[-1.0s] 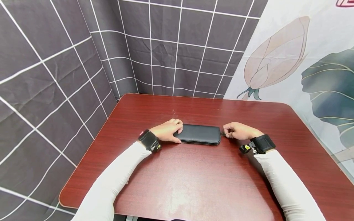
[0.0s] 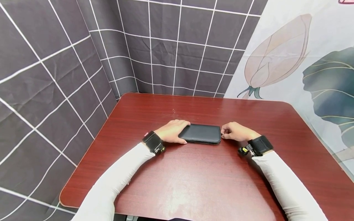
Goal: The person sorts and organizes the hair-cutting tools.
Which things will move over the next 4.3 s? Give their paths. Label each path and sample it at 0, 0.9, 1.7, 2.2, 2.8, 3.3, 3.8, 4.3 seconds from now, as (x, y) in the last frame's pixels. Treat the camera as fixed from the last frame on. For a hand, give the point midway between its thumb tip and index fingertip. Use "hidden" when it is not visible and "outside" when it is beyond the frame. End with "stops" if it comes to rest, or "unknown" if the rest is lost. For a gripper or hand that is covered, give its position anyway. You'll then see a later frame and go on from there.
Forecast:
right hand: (226, 137) (223, 128) (225, 129) (226, 130) (226, 131) (226, 132) (226, 134) (226, 136)

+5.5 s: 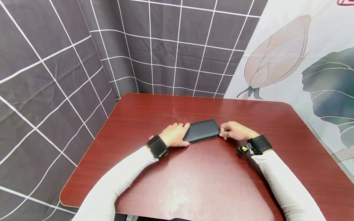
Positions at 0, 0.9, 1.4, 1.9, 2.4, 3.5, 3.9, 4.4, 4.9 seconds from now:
left hand: (192, 135) (197, 150) (201, 153) stops
right hand: (225, 136) (221, 128) (216, 124) (215, 123) (214, 124) (215, 125) stops

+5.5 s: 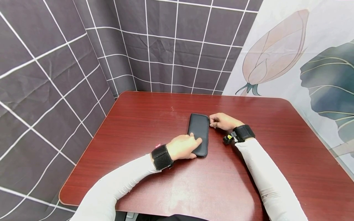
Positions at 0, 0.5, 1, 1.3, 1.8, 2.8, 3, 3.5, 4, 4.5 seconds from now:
black zippered tool case: (199, 133) (199, 133) (199, 133) (199, 133) (199, 132) (200, 124) stops
left hand: (199, 151) (199, 151) (199, 150) (199, 150) (201, 148) (203, 139) stops

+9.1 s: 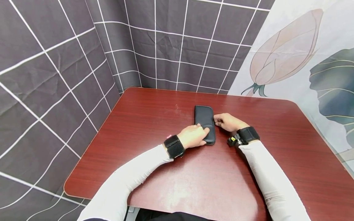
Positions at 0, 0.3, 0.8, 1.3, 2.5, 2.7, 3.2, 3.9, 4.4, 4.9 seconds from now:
right hand: (220, 124) (221, 126) (221, 126) (220, 124) (220, 125) (221, 125) (222, 128) (223, 131) (224, 132) (224, 135)

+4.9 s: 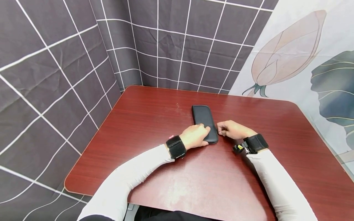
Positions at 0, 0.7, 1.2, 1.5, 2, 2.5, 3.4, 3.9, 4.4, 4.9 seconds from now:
black zippered tool case: (205, 123) (205, 124) (204, 124) (198, 126) (192, 129) stops
right hand: (224, 134) (223, 134) (222, 133) (219, 129) (212, 127) (213, 127) (216, 128) stops

